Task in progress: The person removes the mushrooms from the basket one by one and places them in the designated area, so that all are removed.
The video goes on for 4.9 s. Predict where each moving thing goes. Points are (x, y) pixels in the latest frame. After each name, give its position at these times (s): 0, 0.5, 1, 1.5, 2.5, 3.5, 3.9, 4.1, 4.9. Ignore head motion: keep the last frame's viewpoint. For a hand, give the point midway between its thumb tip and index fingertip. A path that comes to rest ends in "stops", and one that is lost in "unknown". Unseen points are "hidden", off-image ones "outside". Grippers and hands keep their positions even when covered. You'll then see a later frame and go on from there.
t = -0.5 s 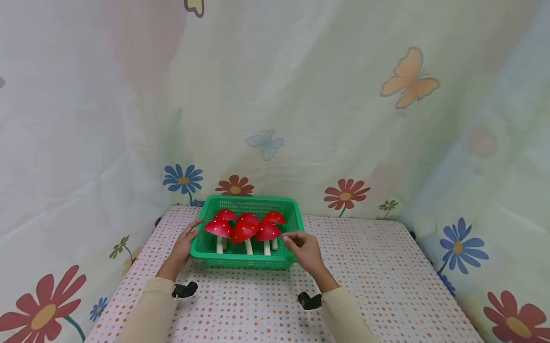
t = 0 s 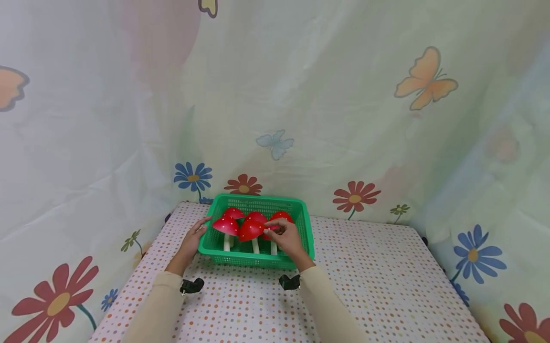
red-capped toy mushroom: (252, 233) (251, 233) (250, 233) (251, 232) (252, 231) (296, 202) (320, 209) (325, 215) (320, 229)
right hand: (277, 229) (271, 235) (268, 235) (269, 233) (273, 227) (320, 201) (345, 211) (350, 218) (344, 232)

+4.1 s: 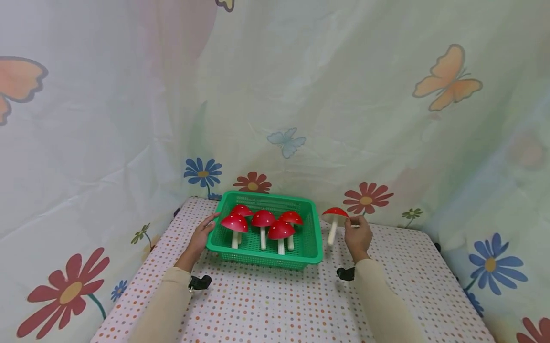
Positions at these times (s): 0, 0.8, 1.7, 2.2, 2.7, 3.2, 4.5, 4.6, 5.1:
red-capped toy mushroom: (335, 216) (329, 230) stops
right hand: (360, 220) (354, 234) (320, 225) (302, 224) (300, 233) (297, 232) (300, 227) stops

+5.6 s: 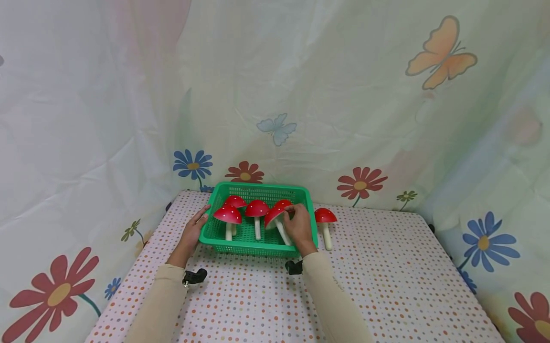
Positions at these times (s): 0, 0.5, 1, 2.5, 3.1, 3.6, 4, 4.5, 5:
red-capped toy mushroom: (276, 219) (282, 211) (290, 205) (340, 202) (355, 213) (353, 218) (352, 221) (352, 224) (357, 228)
right hand: (297, 211) (304, 204) (314, 201) (369, 201) (381, 212) (380, 218) (380, 223) (378, 229) (383, 233)

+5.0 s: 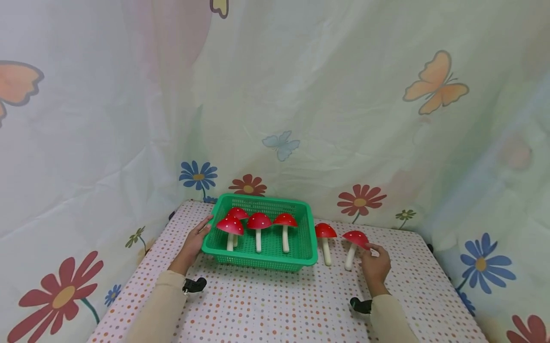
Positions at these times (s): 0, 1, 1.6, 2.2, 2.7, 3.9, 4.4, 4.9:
right hand: (381, 248) (309, 220) (268, 215) (255, 226) (255, 231) (253, 226) (256, 223) (259, 219)

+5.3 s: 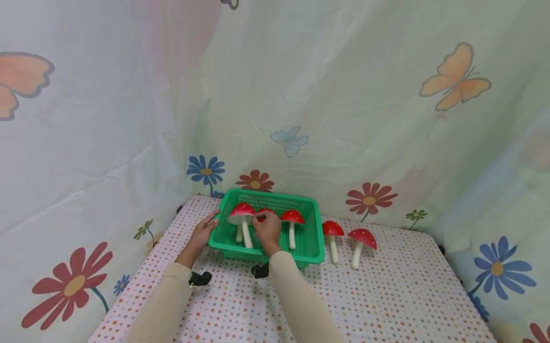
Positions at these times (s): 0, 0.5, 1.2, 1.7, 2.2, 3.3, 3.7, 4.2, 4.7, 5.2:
red-capped toy mushroom: (242, 217) (256, 212) (288, 204) (314, 200) (347, 201) (395, 239) (395, 245) stops
right hand: (265, 216) (279, 209) (313, 204) (340, 202) (374, 205) (426, 244) (426, 251) (428, 253) (402, 228) (339, 208)

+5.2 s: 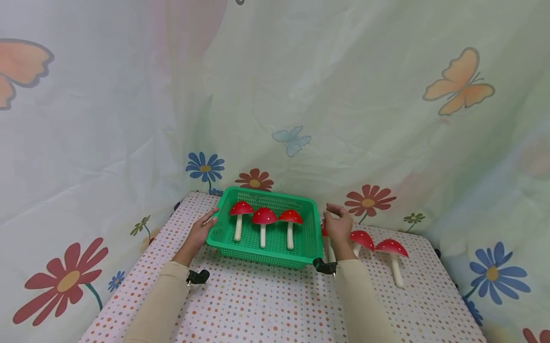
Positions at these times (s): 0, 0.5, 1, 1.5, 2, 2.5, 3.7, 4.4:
red-capped toy mushroom: (290, 220) (290, 220) (289, 219) (286, 221) (285, 220) (286, 219) (296, 211) (329, 227)
right hand: (339, 209) (309, 214) (308, 220) (304, 225) (303, 224) (303, 220) (319, 209) (356, 226)

